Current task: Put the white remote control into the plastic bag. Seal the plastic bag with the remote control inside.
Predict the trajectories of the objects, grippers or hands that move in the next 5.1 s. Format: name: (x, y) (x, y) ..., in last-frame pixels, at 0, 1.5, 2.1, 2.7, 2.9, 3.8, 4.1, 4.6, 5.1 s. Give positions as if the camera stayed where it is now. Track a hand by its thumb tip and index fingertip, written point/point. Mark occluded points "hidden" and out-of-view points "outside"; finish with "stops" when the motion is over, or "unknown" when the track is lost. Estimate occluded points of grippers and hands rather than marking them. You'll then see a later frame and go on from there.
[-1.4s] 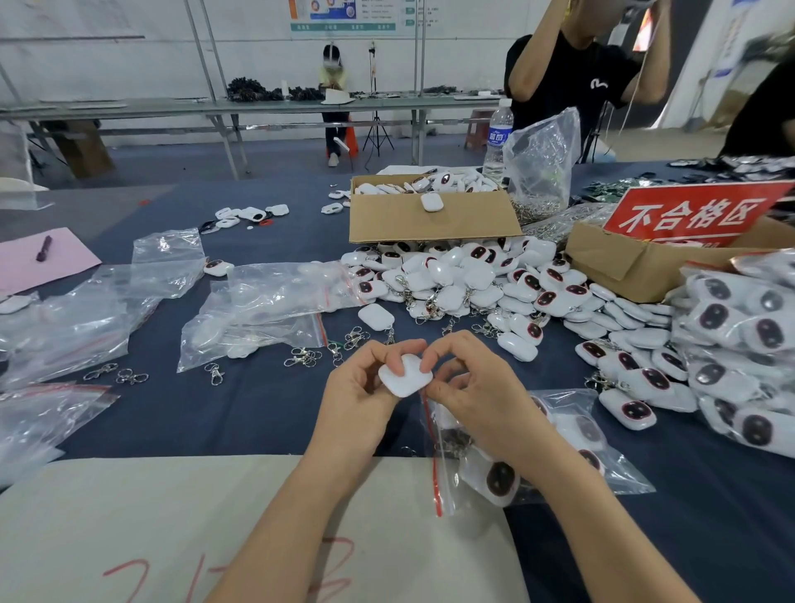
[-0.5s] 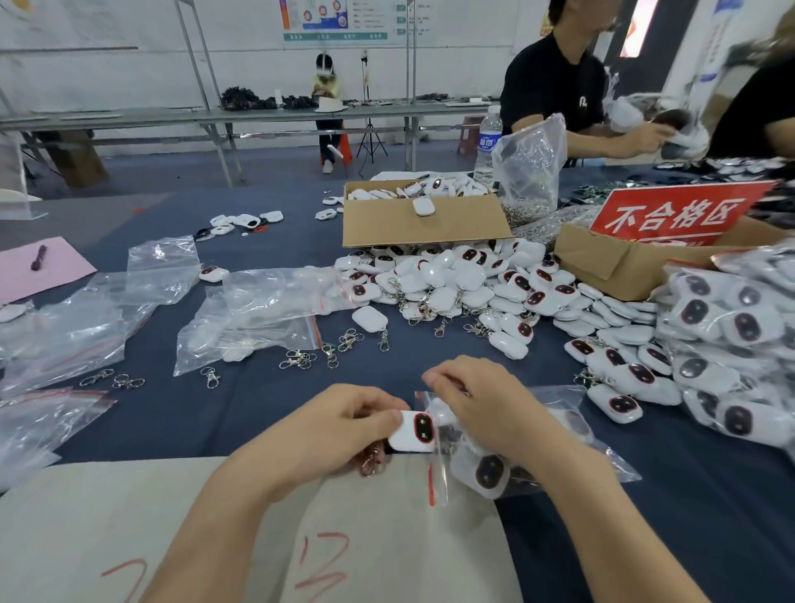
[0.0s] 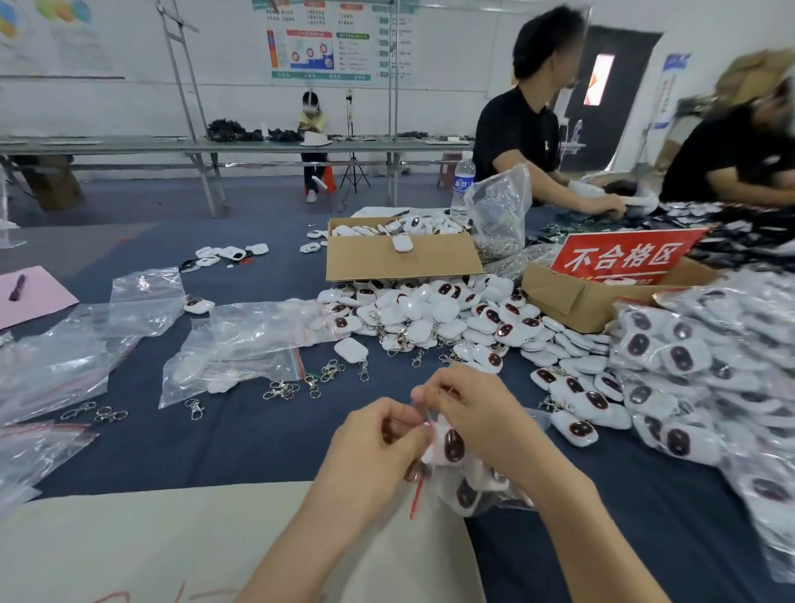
clear zip bag full of remotes: (472, 466) (409, 505) (368, 506) (369, 504) (375, 504) (381, 522) (379, 518) (386, 517) (382, 524)
left hand: (421, 431)/(421, 428) (385, 391)/(403, 363) (318, 399)/(327, 410) (384, 400)/(385, 365) (403, 400)/(401, 389) (425, 404)/(412, 416) (418, 401)/(406, 410) (400, 400)/(388, 411) (382, 397)/(380, 416)
right hand: (417, 386)/(420, 411) (425, 389)/(422, 387) (434, 379)/(427, 372) (433, 387)/(415, 403) (442, 388)/(424, 405) (427, 399)/(412, 397) (423, 398)/(408, 396) (421, 399)/(404, 401) (404, 405)/(394, 393)

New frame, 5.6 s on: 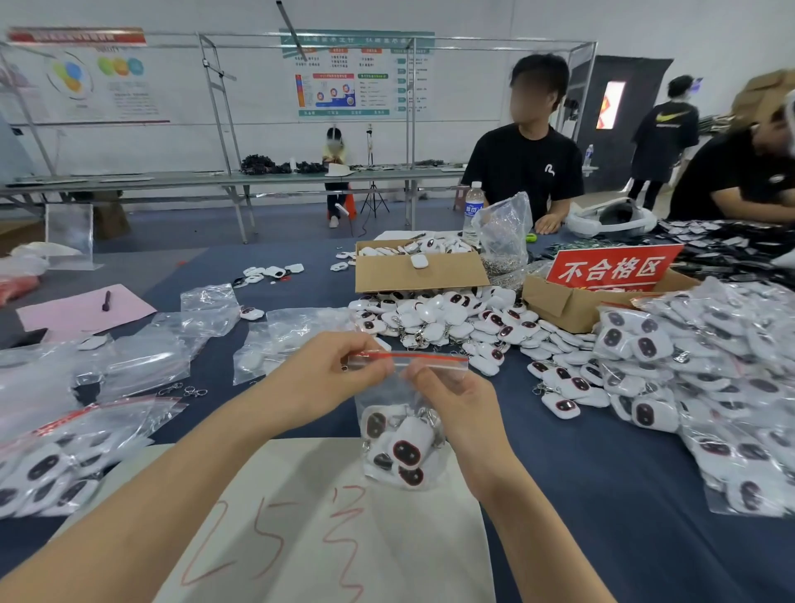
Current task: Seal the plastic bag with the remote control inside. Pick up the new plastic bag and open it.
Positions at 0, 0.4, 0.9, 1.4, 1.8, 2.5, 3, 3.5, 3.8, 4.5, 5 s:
clear zip bag full of remotes: (405, 423) (404, 423) (405, 418) (402, 430) (399, 432) (389, 428) (409, 428) (607, 359) outside hidden hidden
left hand: (392, 361)/(390, 373) (381, 357)/(387, 365) (359, 350)/(373, 367) (383, 358)/(390, 357) (376, 361)/(384, 364) (344, 361)/(353, 372) (410, 409)/(414, 433) (502, 364)/(520, 370) (477, 376)/(499, 389) (307, 404)/(325, 404) (279, 339)/(278, 327)
right hand: (408, 366)/(399, 364) (414, 362)/(402, 367) (431, 358)/(410, 363) (390, 359)/(390, 360) (398, 369)/(401, 366) (428, 372)/(422, 373) (446, 354)/(452, 341) (607, 374)/(587, 373) (724, 244)/(709, 269) (347, 391)/(331, 385) (367, 394)/(346, 384)

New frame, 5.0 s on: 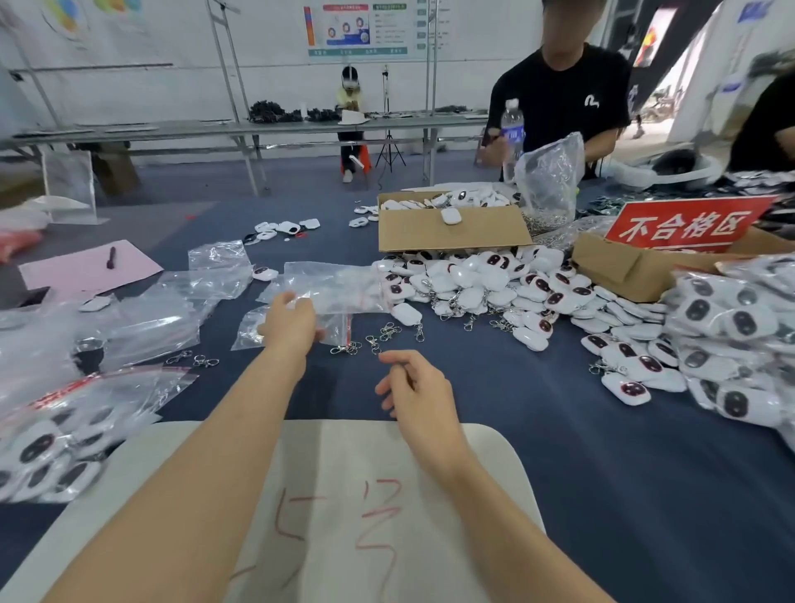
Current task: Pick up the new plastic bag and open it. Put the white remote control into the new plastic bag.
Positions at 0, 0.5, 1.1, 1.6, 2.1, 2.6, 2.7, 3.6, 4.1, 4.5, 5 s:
clear zip bag with red strip: (323, 296) (344, 293) (410, 343) (471, 438) (457, 466) stops
handful of white remote key fobs: hidden hidden hidden hidden (439, 294) (451, 302) (450, 309) (416, 333) (406, 323) stops
white remote control key fob: hidden hidden hidden hidden hidden hidden hidden (417, 303) (440, 330) stops
left hand: (297, 305)/(295, 291) (333, 308)/(332, 312) (392, 213)/(397, 229) (466, 370)/(460, 385) (461, 340)/(446, 303) (477, 311)/(474, 285) (476, 317)/(477, 296) (422, 294)/(425, 287) (432, 323)/(442, 314) stops
right hand: (400, 372)/(377, 361) (399, 369)/(375, 356) (453, 226)/(433, 230) (563, 407)/(545, 370) (495, 316)/(484, 299) (496, 314)/(494, 297) (493, 314)/(491, 298) (440, 312)/(426, 311) (450, 317)/(432, 312) stops

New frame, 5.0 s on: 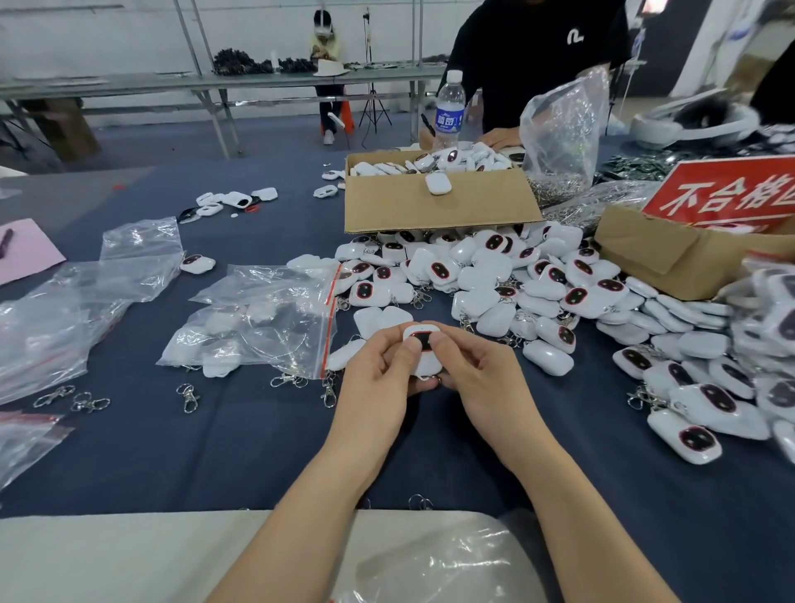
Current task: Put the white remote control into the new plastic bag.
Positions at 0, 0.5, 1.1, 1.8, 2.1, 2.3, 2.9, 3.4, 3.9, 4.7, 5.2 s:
clear zip bag with red strip: (441, 566) (441, 566) (441, 566) (441, 566) (441, 566) (441, 566) (441, 566) outside (492, 574) (509, 571) (494, 565)
white remote control key fob: (422, 348) (424, 347) (422, 352) (426, 335) (439, 343) (438, 343) (399, 340) (309, 557) (401, 569) outside outside
white remote control key fob: hidden hidden hidden hidden hidden hidden hidden (346, 397) (346, 397) (346, 397) (393, 374)
left hand: (413, 340)/(426, 329) (422, 363)/(430, 326) (422, 364)/(424, 327) (417, 344)/(412, 316) (421, 346)/(442, 348) (426, 347)/(448, 351) (371, 349)/(365, 318) (262, 595)/(274, 542) outside/(370, 576) (291, 484)/(344, 459) (376, 355)/(386, 374)
right hand: (436, 335)/(410, 323) (437, 338)/(416, 328) (434, 344)/(417, 328) (432, 341)/(421, 321) (433, 334)/(440, 329) (433, 333)/(442, 330) (421, 356)/(409, 331) (336, 585)/(353, 561) (382, 478)/(390, 503) (407, 454)/(402, 476) (427, 366)/(409, 366)

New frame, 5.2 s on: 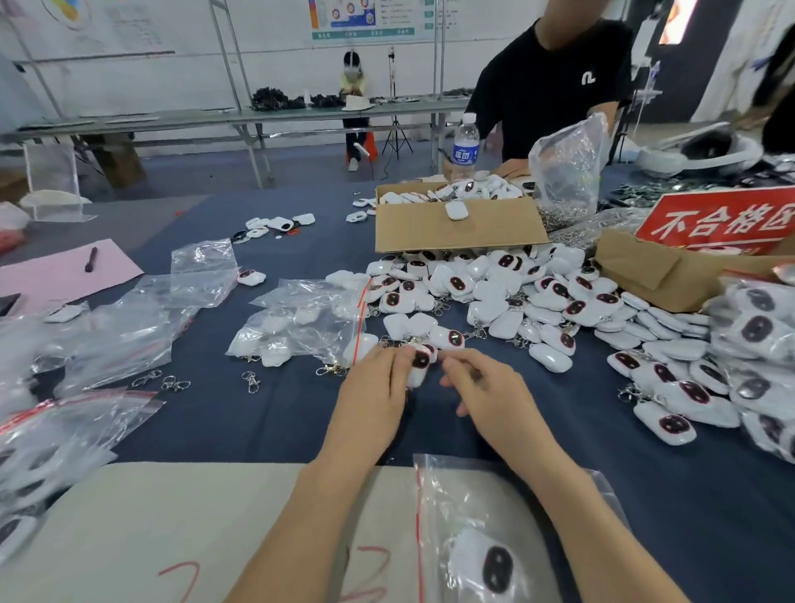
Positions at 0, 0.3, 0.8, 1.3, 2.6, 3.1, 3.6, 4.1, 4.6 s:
clear zip bag with red strip: (509, 528) (509, 528) (509, 528) (509, 528) (509, 528) (509, 528) (509, 528) (509, 528) (496, 540)
white remote control key fob: (417, 364) (442, 365) (440, 372) (443, 373) (431, 371) (434, 372) (433, 380) (434, 350) (374, 415)
left hand: (404, 348)/(411, 366) (434, 355)/(453, 359) (433, 360)/(443, 379) (436, 360)/(453, 369) (425, 377)/(439, 359) (427, 386)/(435, 366) (426, 380)/(440, 369) (429, 364)/(443, 338) (362, 416)/(374, 407)
right hand: (446, 357)/(431, 357) (446, 356)/(436, 339) (445, 362)/(433, 346) (448, 360)/(435, 348) (438, 386)/(434, 362) (420, 388)/(436, 355) (444, 380)/(440, 364) (436, 367)/(431, 360) (407, 426)/(439, 447)

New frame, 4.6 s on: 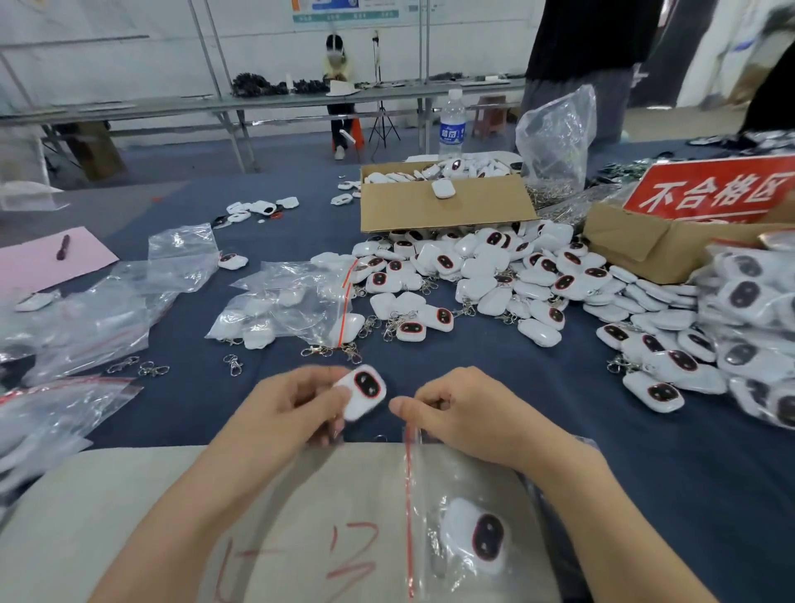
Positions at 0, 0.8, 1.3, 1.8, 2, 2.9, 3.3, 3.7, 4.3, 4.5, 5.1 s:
clear zip bag with red strip: (487, 512) (508, 480) (513, 478) (496, 471) stops
white remote control key fob: (360, 392) (458, 446) (474, 447) stops
white remote control key fob: (411, 331) (411, 331) (411, 331) (413, 326) (421, 333) (431, 348) (435, 350) (435, 351) (434, 347) (438, 356) (432, 364)
left hand: (347, 392)/(360, 383) (435, 507)/(485, 425) (402, 435)/(424, 376) (424, 327)/(397, 321) (417, 342)/(427, 313) (424, 342)/(441, 327) (431, 345)/(445, 326) (436, 361)/(444, 327) (430, 359)/(429, 339) (425, 365)/(431, 357) (429, 363)/(423, 352)
right hand: (394, 400)/(428, 422) (403, 376)/(433, 414) (403, 369)/(430, 410) (456, 322)/(443, 349) (457, 321)/(452, 306) (440, 338)/(430, 343) (443, 340)/(435, 345) (446, 344)/(436, 345) (440, 359)/(430, 343) (439, 361)/(436, 346) (437, 367)/(441, 356)

